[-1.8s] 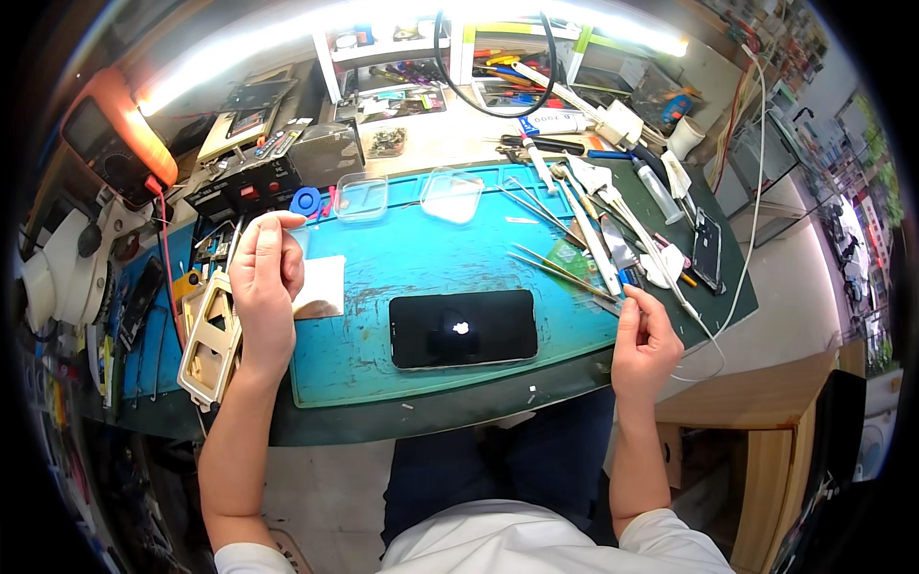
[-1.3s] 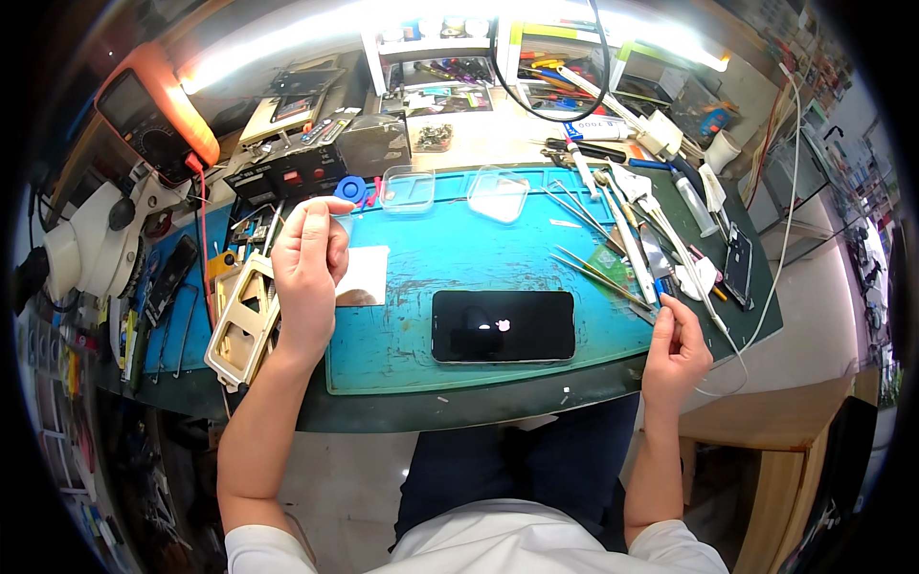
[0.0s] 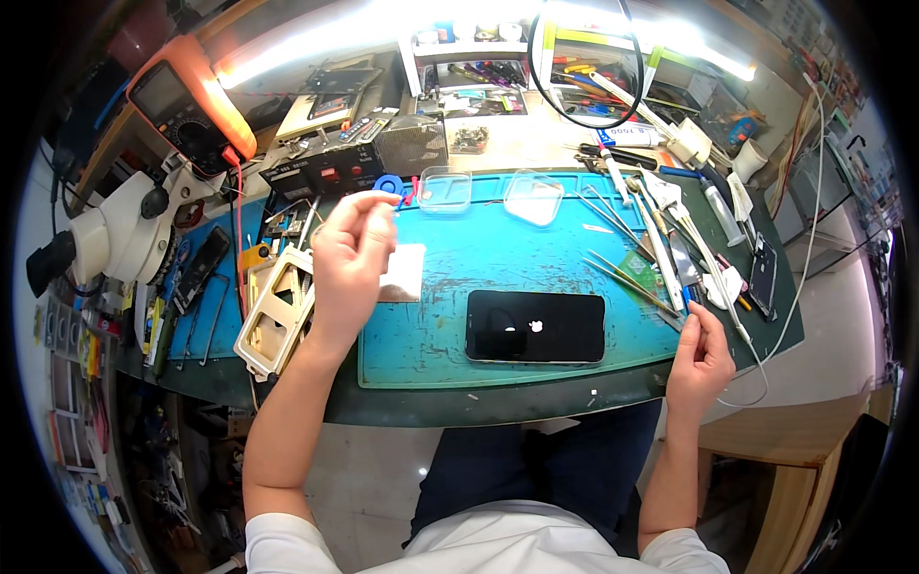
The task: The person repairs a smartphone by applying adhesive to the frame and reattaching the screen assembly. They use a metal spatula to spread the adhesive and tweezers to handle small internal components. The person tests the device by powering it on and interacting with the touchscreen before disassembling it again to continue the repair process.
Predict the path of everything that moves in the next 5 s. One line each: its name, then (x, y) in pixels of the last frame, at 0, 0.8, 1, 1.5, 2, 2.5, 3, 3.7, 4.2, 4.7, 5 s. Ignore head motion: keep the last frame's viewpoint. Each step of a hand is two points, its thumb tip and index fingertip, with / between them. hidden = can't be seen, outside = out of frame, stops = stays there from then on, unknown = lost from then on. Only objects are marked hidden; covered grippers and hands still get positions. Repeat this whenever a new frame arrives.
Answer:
long metal tweezers: (632, 284) (632, 284) (632, 284) (632, 284) (632, 284) (632, 284) (632, 281) (593, 208) (591, 222) stops
left hand: (385, 210)/(400, 202) (413, 323)/(408, 317) (398, 468)/(413, 455) (398, 200)/(405, 206) (413, 224)/(407, 222) (421, 222)/(434, 209) (431, 226)/(422, 227) (413, 220)/(420, 214) (402, 230)/(414, 222) stops
right hand: (692, 317)/(693, 305) (691, 318)/(691, 301) (686, 319)/(685, 305) (687, 319)/(687, 305) (691, 321)/(692, 307) (687, 319)/(687, 306) (650, 310)/(652, 284) (595, 225)/(597, 214) (618, 195)/(621, 190) (616, 214)/(619, 216) (617, 226)/(615, 209)

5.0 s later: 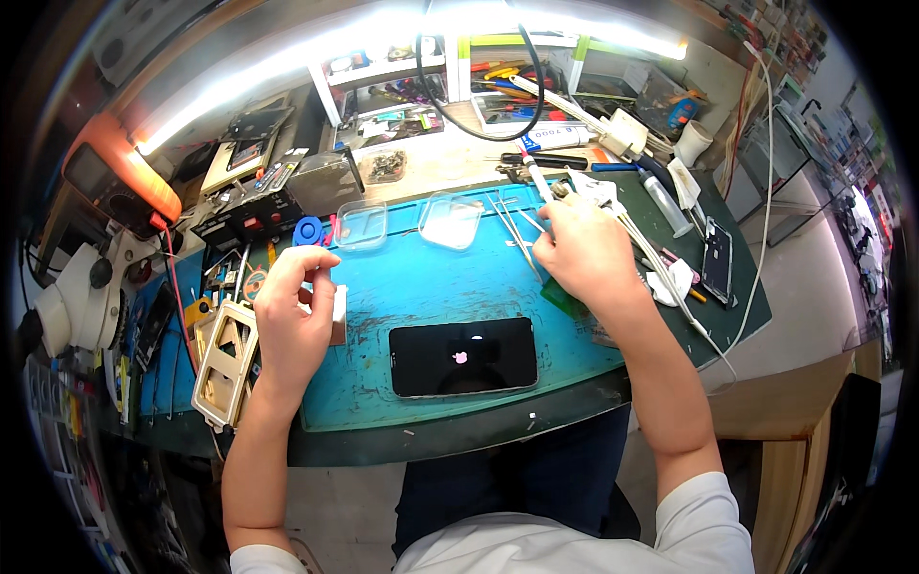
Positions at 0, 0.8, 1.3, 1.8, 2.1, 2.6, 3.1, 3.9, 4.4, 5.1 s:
black phone screen assembly with silver edges: (718, 263) (718, 263) (718, 263) (718, 263) (718, 263) (718, 263) (718, 263) (707, 251) (718, 252) (471, 514)
left hand: (322, 273)/(332, 263) (325, 262)/(331, 250) (325, 262)/(328, 247) (322, 264)/(326, 248) (407, 373)/(391, 328) (407, 510)/(385, 492) (388, 536)/(374, 526) (395, 527)/(380, 523) (395, 518)/(373, 508) (424, 535)/(442, 508)
right hand: (551, 234)/(549, 216) (543, 205)/(547, 194) (538, 201)/(541, 193) (539, 196)/(545, 195) (552, 189)/(552, 181) (499, 232)/(480, 213) (504, 256)/(511, 236) (682, 257)/(728, 242) (706, 282)/(750, 239) (507, 544)/(487, 493)

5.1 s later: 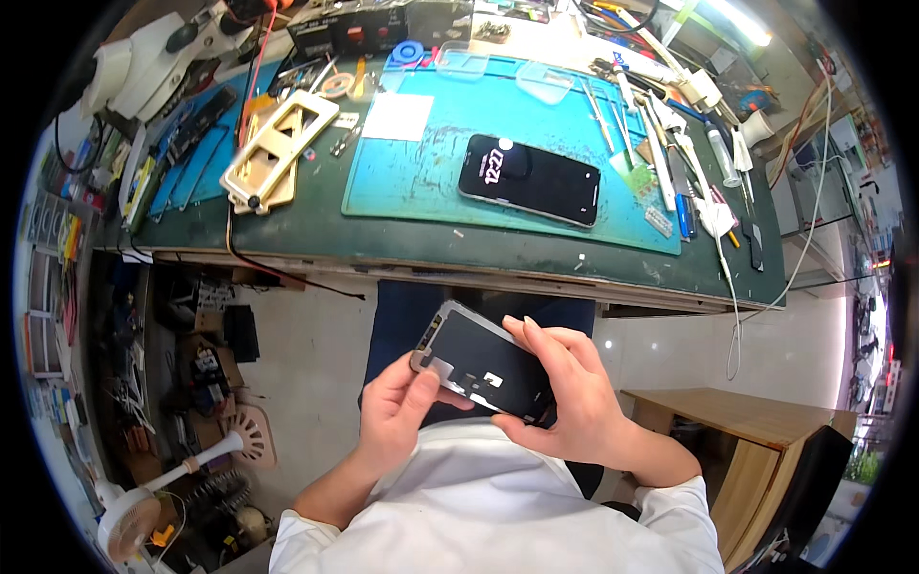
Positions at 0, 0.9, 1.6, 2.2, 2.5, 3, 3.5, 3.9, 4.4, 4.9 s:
black phone screen assembly with silver edges: (484, 364) (462, 377) (746, 242) (543, 354) (494, 372) (485, 371) (466, 371) (453, 371) (449, 365) (487, 374)
left hand: (428, 375)/(453, 351) (396, 364)/(426, 350) (406, 359)/(428, 349) (468, 374)/(470, 316) (450, 363)/(446, 310) (436, 345)/(435, 302) (415, 337)/(417, 296) (403, 336)/(406, 296) (400, 342)/(402, 297) (424, 352)/(432, 321)
right hand: (511, 414)/(523, 323) (530, 378)/(511, 359) (748, 285)/(748, 270) (594, 377)/(586, 364) (548, 388)/(533, 378) (541, 390)/(520, 378) (517, 399)/(497, 386) (505, 400)/(484, 390) (502, 393)/(482, 380) (503, 395)/(499, 434)

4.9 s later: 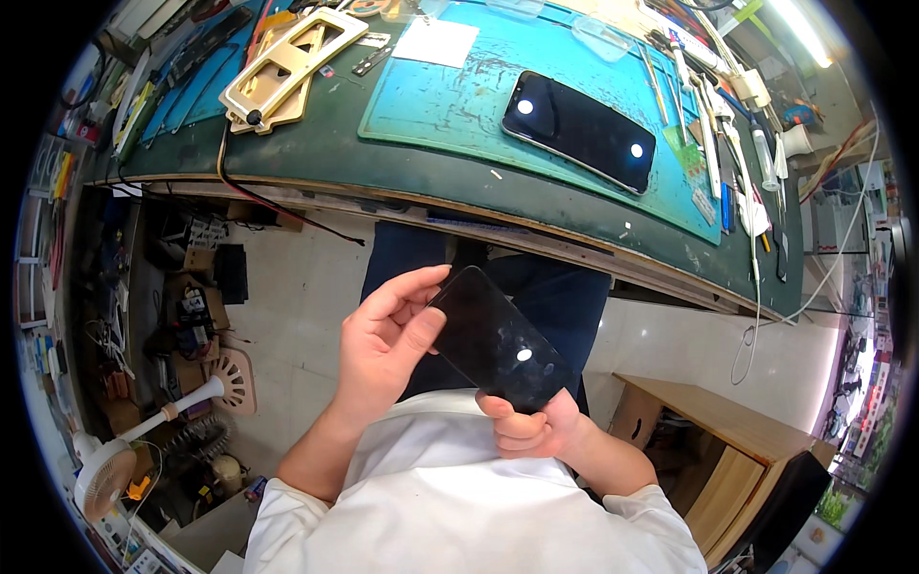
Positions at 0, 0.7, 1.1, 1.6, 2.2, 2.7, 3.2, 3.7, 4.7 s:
black phone screen assembly with silver edges: (498, 342) (464, 328) (463, 333) (464, 335) (756, 244) hidden hidden hidden hidden
speckled black phone screen assembly: hidden hidden hidden hidden hidden hidden outside outside (170, 538)
left hand: (433, 309)/(445, 274) (413, 321)/(438, 288) (420, 331)/(442, 298) (428, 344)/(443, 304) (397, 322)/(406, 297) (330, 374)/(344, 367) outside outside (171, 537)/(166, 534)
right hand: (513, 367)/(505, 412) (513, 357)/(503, 358) (512, 356)/(500, 357) (513, 366)/(503, 362) (773, 269)/(771, 266) (601, 145)/(595, 137) (354, 193)/(363, 176) (295, 344)/(300, 307) (283, 403)/(266, 401)

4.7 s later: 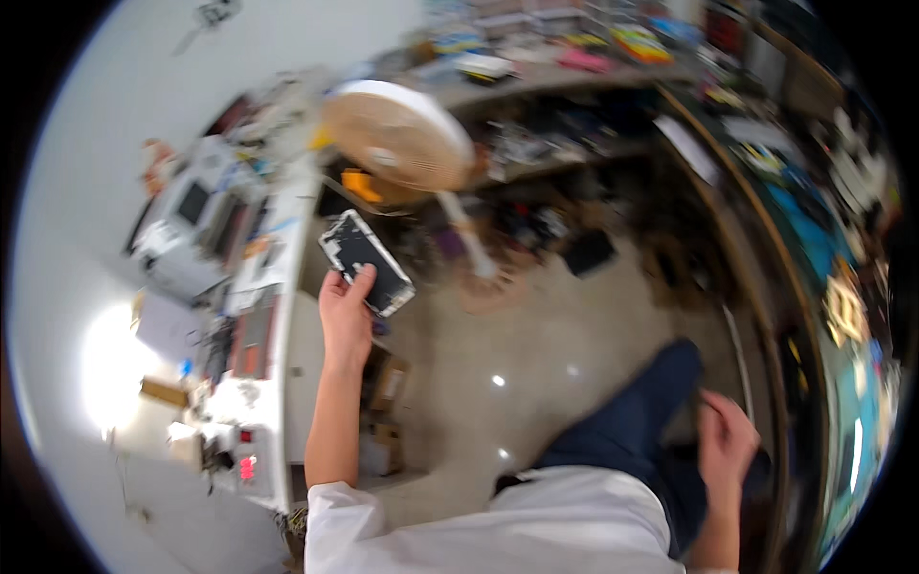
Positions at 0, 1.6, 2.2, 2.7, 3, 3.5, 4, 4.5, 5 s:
speckled black phone screen assembly: (366, 264) (801, 445) (844, 367) (841, 364) (835, 363) (833, 362) (835, 362) (837, 363) (842, 364)
left hand: (369, 266)/(362, 255) (763, 460)/(775, 444) (825, 382)/(826, 361) (825, 377)/(824, 357) (819, 375)/(818, 351) (816, 373)/(817, 349) (818, 375)/(817, 353) (821, 375)/(819, 355) (826, 378)/(823, 357)
right hand: (710, 409)/(706, 395) (780, 489)/(786, 469) (828, 463)/(862, 417) (829, 471)/(865, 429) (822, 497)/(845, 486) (816, 468)/(836, 459) (821, 485)/(834, 489) (822, 475)/(840, 472) (829, 443)/(847, 435)

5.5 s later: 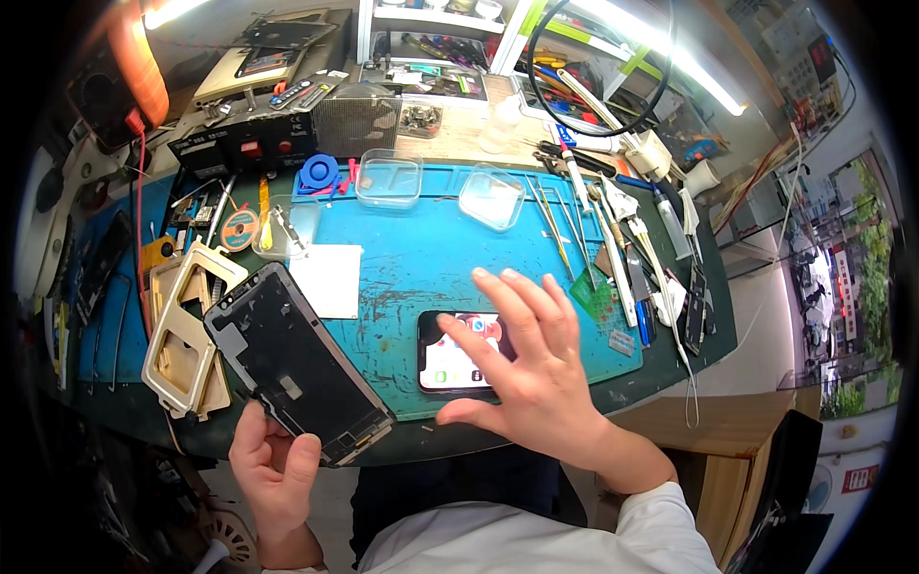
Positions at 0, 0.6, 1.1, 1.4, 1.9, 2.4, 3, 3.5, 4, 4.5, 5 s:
left hand: (309, 437)/(283, 382) (304, 436)/(280, 376) (301, 438)/(280, 380) (300, 441)/(280, 381) (301, 438)/(276, 382) (299, 440)/(275, 382) (298, 445)/(279, 382) (304, 439)/(278, 380) (303, 440)/(280, 385) (295, 437)/(265, 373) (303, 431)/(279, 369)
right hand: (440, 415)/(457, 326) (518, 403)/(559, 331) (524, 411)/(566, 346) (491, 433)/(525, 359) (503, 425)/(546, 355) (521, 415)/(563, 350) (468, 448)/(501, 368) (409, 465)/(424, 379) (525, 413)/(562, 355) (518, 414)/(560, 350) (490, 404)/(498, 312)

